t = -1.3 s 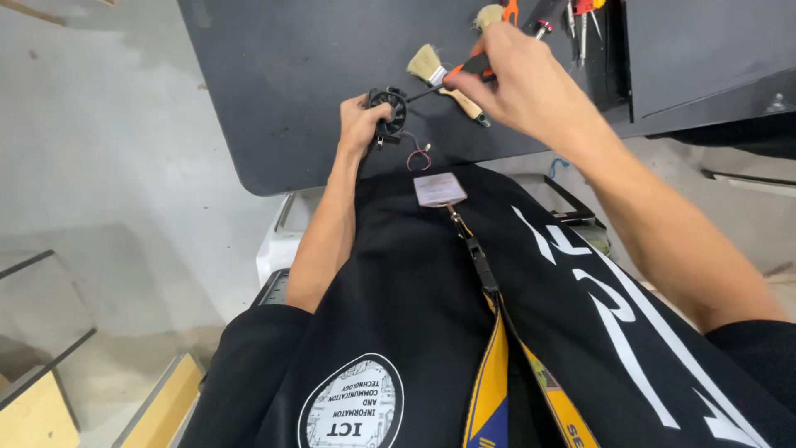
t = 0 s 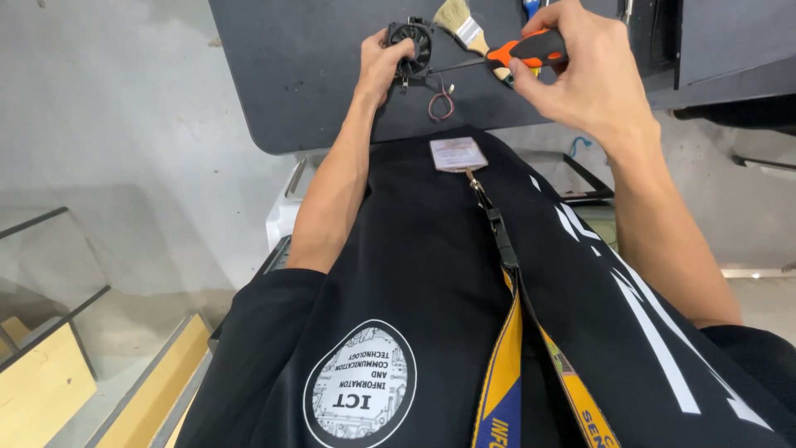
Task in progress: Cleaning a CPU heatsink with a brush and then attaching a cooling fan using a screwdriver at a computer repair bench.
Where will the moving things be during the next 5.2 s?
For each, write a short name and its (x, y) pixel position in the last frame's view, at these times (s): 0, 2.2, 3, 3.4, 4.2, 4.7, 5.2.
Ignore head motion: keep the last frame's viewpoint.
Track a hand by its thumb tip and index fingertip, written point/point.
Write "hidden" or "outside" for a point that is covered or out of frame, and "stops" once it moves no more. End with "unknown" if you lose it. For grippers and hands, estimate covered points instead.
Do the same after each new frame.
black cooling fan with metal heatsink: (408, 50) outside outside outside outside outside outside
long orange and black screwdriver: (500, 57) outside outside outside hidden hidden outside
left hand: (411, 52)/(395, 52) outside outside outside outside outside outside
right hand: (519, 67)/(534, 39) outside outside outside unknown

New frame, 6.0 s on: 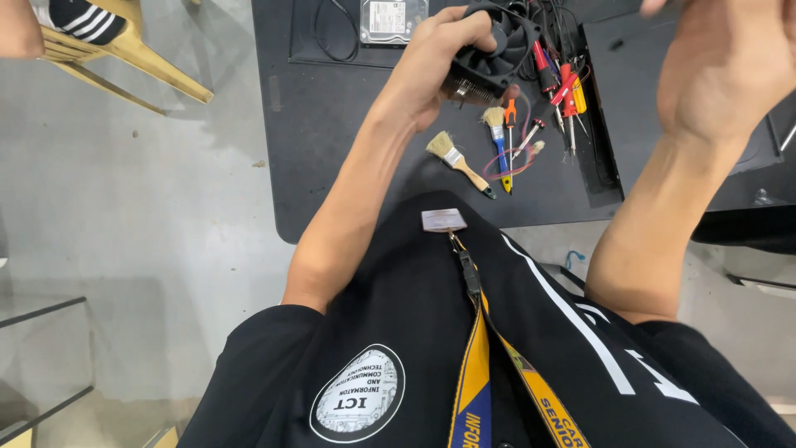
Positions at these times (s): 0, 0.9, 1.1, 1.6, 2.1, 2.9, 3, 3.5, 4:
black cooling fan with metal heatsink: (491, 50) (481, 77) (471, 83) (482, 115) (479, 108) (478, 104) (476, 101) (483, 89) (476, 104)
long orange and black screwdriver: hidden (588, 51) (578, 55) (751, 192) (755, 256) (711, 260) (696, 250) (743, 207) (695, 76)
left hand: (494, 49)/(485, 41) (492, 74)/(494, 31) (492, 76)/(497, 31) (513, 137)/(502, 56) (511, 122)/(507, 48) (508, 114)/(503, 57) (506, 110)/(499, 53) (513, 100)/(500, 40) (483, 85)/(503, 58)
right hand: outside/(700, 14) (510, 94)/(560, 110) (508, 96)/(547, 115) (721, 187)/(711, 178) (686, 194)/(681, 218) (657, 240)/(600, 189) (639, 224)/(588, 180) (633, 136)/(656, 141) (749, 58)/(697, 70)

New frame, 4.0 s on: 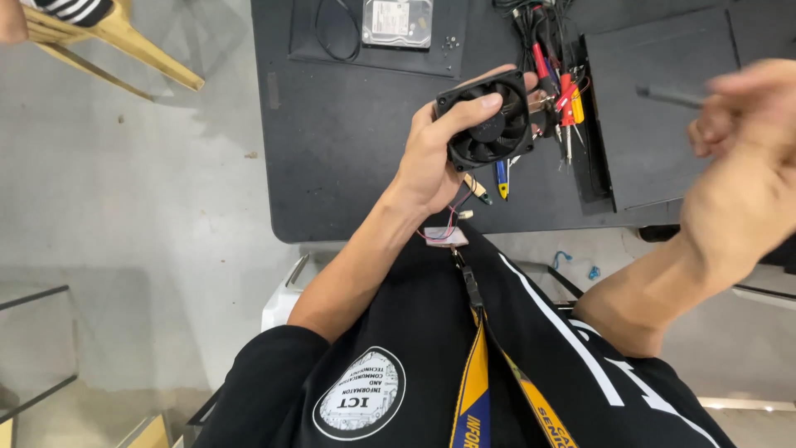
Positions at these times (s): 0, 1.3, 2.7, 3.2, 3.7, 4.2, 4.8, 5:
black cooling fan with metal heatsink: (488, 119) (507, 140) (504, 143) (505, 140) (501, 129) (504, 125) (515, 139) (508, 140)
long orange and black screwdriver: (709, 105) (676, 254) (662, 255) (653, 251) (648, 187) (660, 174) (680, 183) (715, 171)
left hand: (496, 102)/(516, 73) (525, 164)/(523, 102) (520, 149)/(517, 99) (517, 143)/(517, 99) (512, 112)/(509, 121) (516, 104)/(516, 113) (527, 122)/(533, 118) (518, 120)/(510, 138)
right hand: (766, 92)/(711, 97) (559, 161)/(576, 132) (562, 135)/(584, 136) (559, 134)/(580, 132) (546, 105)/(560, 110) (571, 86)/(574, 85) (612, 116)/(608, 92) (637, 148)/(642, 109)

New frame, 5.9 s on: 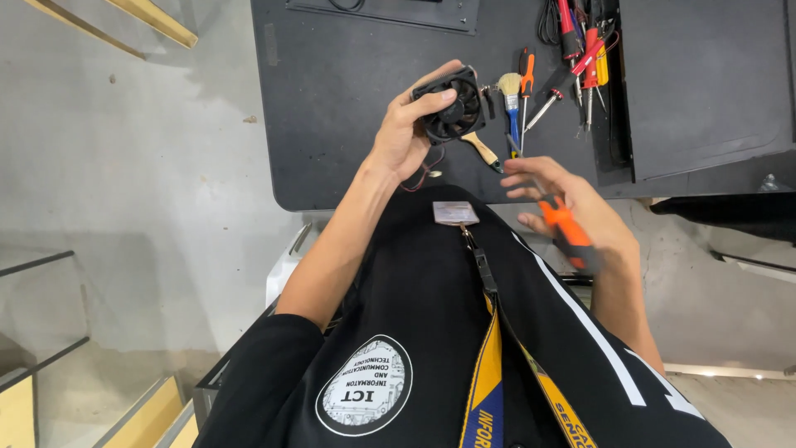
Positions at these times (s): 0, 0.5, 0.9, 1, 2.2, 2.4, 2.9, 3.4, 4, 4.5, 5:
black cooling fan with metal heatsink: (450, 106) (458, 110) (468, 107) (464, 106) (449, 119) (447, 120) (424, 102) (412, 72) (420, 65) (452, 50) (454, 57)
long orange and black screwdriver: (555, 213) (602, 176) (603, 187) (599, 184) (565, 138) (556, 127) (536, 142) (526, 144) (535, 164) (556, 173) (566, 171)
left hand: (451, 95)/(460, 66) (462, 101)/(456, 75) (485, 99)/(470, 74) (484, 98)/(468, 74) (465, 106)/(450, 96) (461, 108)/(450, 102) (439, 97)/(419, 87) (427, 71)/(404, 45) (441, 59)/(415, 23) (479, 62)/(446, 11) (467, 65)/(449, 20)
right hand: (518, 214)/(507, 167) (573, 158)/(560, 166) (582, 181)/(555, 179) (575, 180)/(549, 180) (596, 171)/(593, 131) (580, 153)/(627, 123) (586, 154)/(593, 160) (580, 169)/(574, 165) (565, 203)/(580, 180) (607, 204)/(582, 187) (616, 202)/(609, 191)

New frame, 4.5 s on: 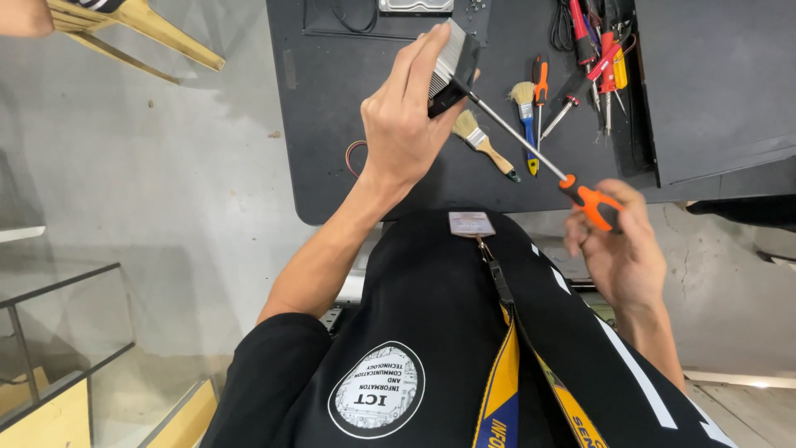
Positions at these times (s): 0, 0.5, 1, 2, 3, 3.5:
black cooling fan with metal heatsink: (451, 70) (456, 74) (457, 81) (513, 139) (489, 183) (468, 136)
long orange and black screwdriver: (567, 182) (577, 180) (578, 188) (648, 58) (639, 77) (726, 112)
left hand: (479, 79)/(443, 34) (470, 80)/(447, 41) (470, 88)/(450, 48) (524, 122)/(516, 85) (517, 128)/(562, 158) (442, 84)/(497, 80)
right hand: (621, 212)/(595, 196) (630, 212)/(622, 199) (654, 192)/(601, 220) (549, 130)/(594, 134) (529, 189)/(582, 162) (685, 156)/(656, 166)

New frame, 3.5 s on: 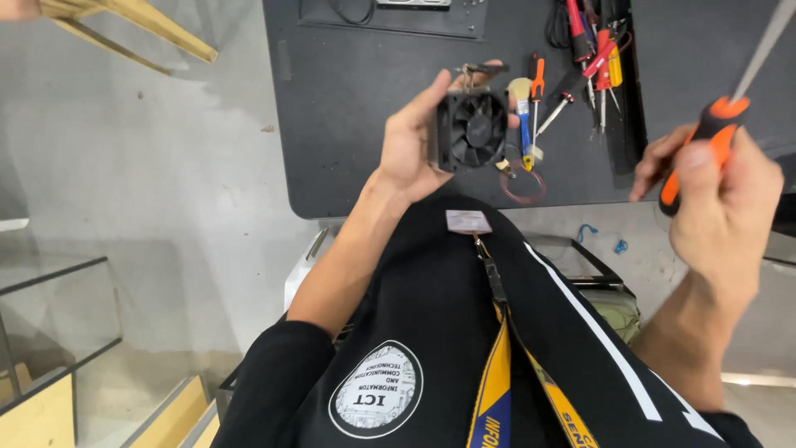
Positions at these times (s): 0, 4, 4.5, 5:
black cooling fan with metal heatsink: (473, 128) (523, 247) (527, 202) (505, 181)
left hand: (448, 75)/(503, 73) (522, 226)/(577, 197) (524, 189)/(557, 156) (507, 168)/(530, 135)

